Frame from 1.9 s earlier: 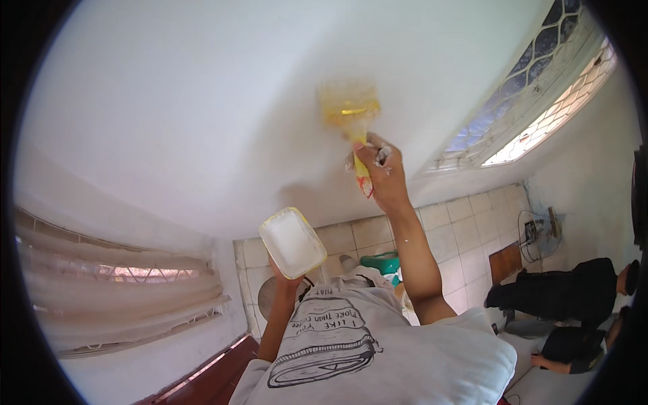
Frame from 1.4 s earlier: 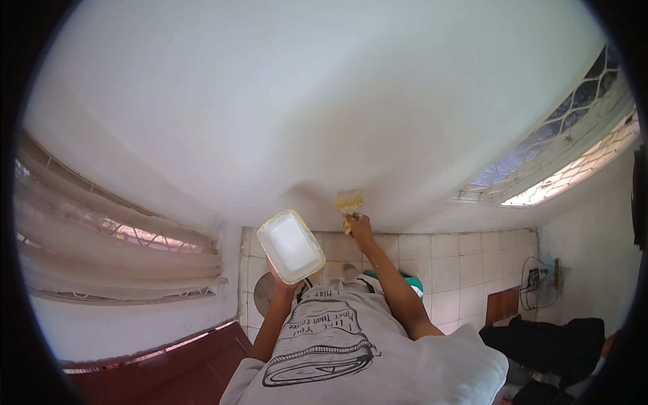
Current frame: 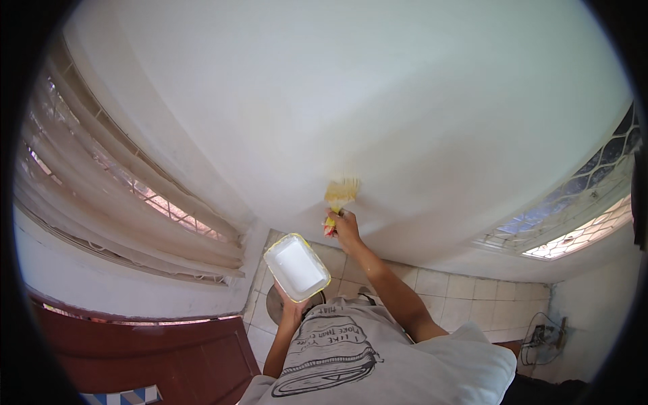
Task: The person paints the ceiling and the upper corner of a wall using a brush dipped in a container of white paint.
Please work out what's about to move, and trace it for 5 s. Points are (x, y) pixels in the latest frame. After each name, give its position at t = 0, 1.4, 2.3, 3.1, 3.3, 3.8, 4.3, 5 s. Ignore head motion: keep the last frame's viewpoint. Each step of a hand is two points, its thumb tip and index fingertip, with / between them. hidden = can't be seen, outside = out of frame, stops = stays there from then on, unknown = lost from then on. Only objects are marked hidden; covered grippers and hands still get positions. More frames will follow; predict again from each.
yellow paint brush: (339, 198) (334, 152) (324, 187) (328, 199) (319, 162) (323, 185) (286, 162) (286, 188)
yellow-rimmed plastic paint container: (297, 266) (279, 281) (277, 285) (270, 278) (270, 279) (271, 293) (268, 283) (202, 211)
left hand: (307, 297)/(281, 277) (283, 296)/(266, 277) (269, 292)/(270, 277) (264, 288)/(273, 274) (261, 289)/(270, 276) (259, 295)/(269, 283) (250, 289)/(259, 274) (181, 219)/(186, 204)
right hand: (326, 212)/(325, 214) (325, 170)/(321, 171) (316, 196)/(315, 202) (320, 198)/(317, 199) (310, 165)/(312, 169) (314, 199)/(313, 204) (275, 170)/(274, 175) (282, 206)/(283, 208)

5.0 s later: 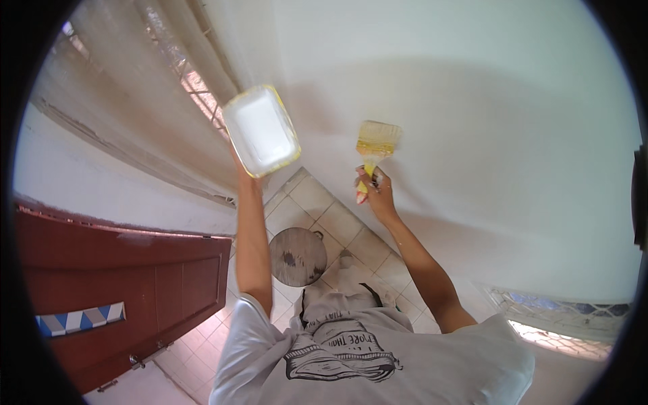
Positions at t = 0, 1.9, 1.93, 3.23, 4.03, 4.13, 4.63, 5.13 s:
yellow paint brush: (374, 155) (353, 127) (351, 121) (333, 96) (332, 14) (323, 23) (326, 16) (331, 23)
yellow-rimmed plastic paint container: (261, 131) (259, 234) (259, 233) (257, 239) (248, 239) (248, 238) stops
left hand: (232, 130)/(244, 114) (236, 237)/(246, 218) (236, 237)/(246, 217) (233, 240)/(245, 226) (225, 241)/(236, 223) (225, 242)/(235, 223) (227, 235)/(238, 220) (228, 236)/(239, 220)
right hand: (361, 171)/(358, 172) (337, 134)/(333, 139) (334, 132)/(329, 136) (347, 111)/(346, 113) (343, 22)/(343, 16) (342, 28)/(341, 20) (339, 27)/(336, 18) (340, 37)/(344, 33)

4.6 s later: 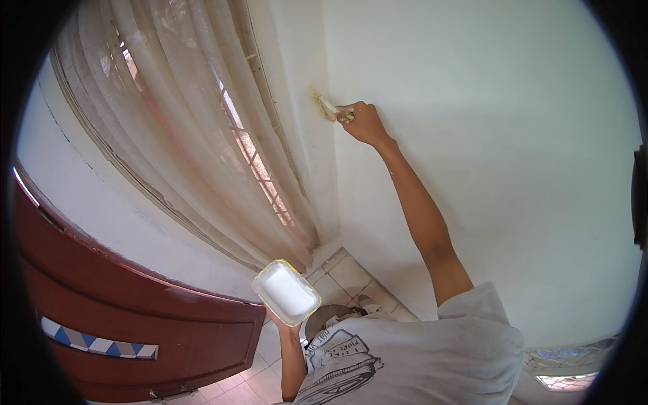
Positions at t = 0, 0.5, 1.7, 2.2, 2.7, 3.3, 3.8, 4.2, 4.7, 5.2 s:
yellow paint brush: (330, 108) (336, 113) (341, 86) (338, 111) (331, 86) (336, 144) (318, 69) (327, 153) (324, 235) (355, 248)
yellow-rimmed plastic paint container: (287, 293) (287, 292) (287, 291) (288, 291) (289, 290) (288, 291) (289, 291) (287, 295) (286, 303) (301, 303)
left hand: (267, 293)/(277, 280) (267, 293)/(277, 280) (266, 291)/(278, 279) (268, 292)/(279, 279) (268, 290)/(280, 277) (269, 293)/(278, 281) (268, 289)/(280, 277) (268, 299)/(277, 284) (264, 308)/(271, 292) (290, 298)/(306, 281)
right hand: (341, 117)/(339, 109) (344, 123)/(348, 119) (351, 94)/(349, 84) (348, 125)/(348, 120) (342, 95)/(340, 83) (346, 150)/(346, 154) (328, 79)/(331, 87) (334, 161)/(333, 169) (340, 239)/(341, 249) (365, 256)/(362, 264)

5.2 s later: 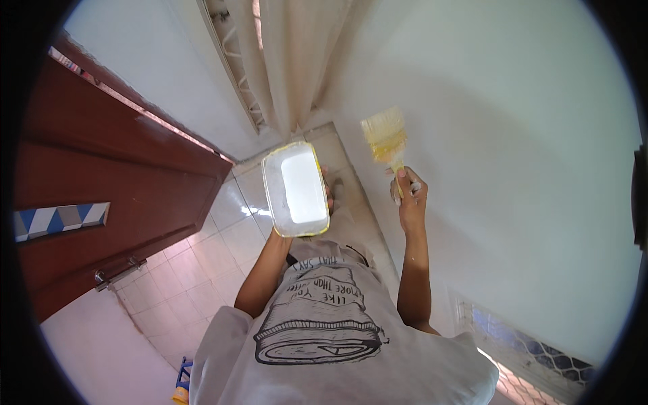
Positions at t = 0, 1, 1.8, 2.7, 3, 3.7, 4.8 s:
yellow paint brush: (391, 154) (391, 287) (356, 334) (279, 337) (304, 347) (379, 373) (392, 298)
yellow-rimmed plastic paint container: (296, 189) (355, 252) (322, 297) (272, 303) (289, 310) (356, 339) (373, 258)
left hand: (284, 178)/(313, 164) (339, 227)/(365, 233) (316, 280)/(338, 288) (259, 277)/(287, 287) (279, 287)/(305, 294) (360, 324)/(372, 329) (373, 236)/(385, 249)
right hand: (400, 170)/(388, 175) (416, 292)/(409, 284) (380, 348)/(371, 341) (295, 353)/(290, 343) (321, 363)/(316, 354) (384, 376)/(383, 372) (405, 326)/(401, 310)

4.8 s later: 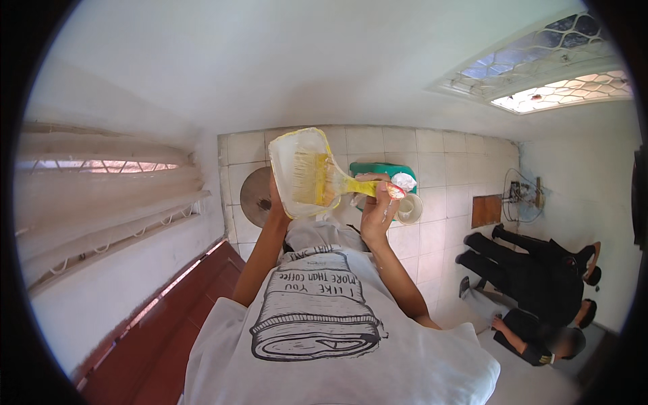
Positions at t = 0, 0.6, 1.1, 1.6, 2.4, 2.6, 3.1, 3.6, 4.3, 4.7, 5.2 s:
yellow paint brush: (337, 182) (315, 142) (362, 75) outside (311, 45) outside (321, 76) outside outside (303, 66) outside
yellow-rimmed plastic paint container: (305, 172) (283, 162) (276, 139) (278, 119) (257, 128) (258, 131) (249, 151) (243, 159) (235, 163) (235, 160) (235, 167)
left hand: (279, 165)/(302, 155) (256, 155)/(278, 144) (248, 140)/(267, 128) (255, 118)/(275, 108) (235, 133)/(252, 116) (234, 135)/(251, 118) (227, 160)/(241, 146) (218, 166)/(233, 150) (212, 170)/(224, 152) (211, 167)/(222, 148) (214, 172)/(227, 155)
right hand: (382, 183)/(363, 176) (367, 153)/(350, 143) (357, 99)/(354, 91) (364, 7)/(351, 15) (310, 50)/(303, 59) outside (319, 75)/(317, 83) (348, 9)/(342, 17) outside (299, 59)/(295, 68) outside

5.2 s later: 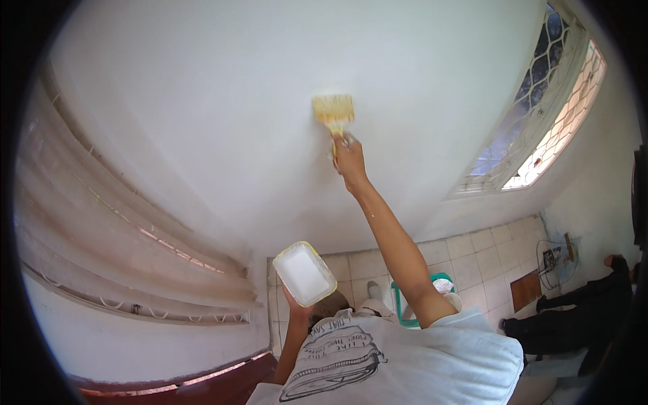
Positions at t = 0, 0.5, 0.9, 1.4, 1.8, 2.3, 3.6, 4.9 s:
yellow paint brush: (335, 122) (322, 130) (317, 147) (283, 89) (315, 196) (282, 121) (310, 180) (351, 243)
yellow-rimmed plastic paint container: (304, 273) (308, 277) (299, 281) (295, 274) (292, 274) (291, 276) (279, 295) (295, 297)
left hand: (285, 276)/(297, 263) (286, 279)/(300, 267) (278, 285)/(290, 272) (275, 281)/(284, 267) (275, 283)/(283, 269) (273, 285)/(282, 270) (263, 306)/(268, 290) (277, 298)/(291, 282)
right hand: (338, 134)/(330, 141) (319, 133)/(315, 143) (314, 157)/(313, 169) (278, 106)/(271, 115) (310, 198)/(307, 202) (273, 136)/(269, 144) (304, 182)/(305, 192) (355, 259)/(362, 270)

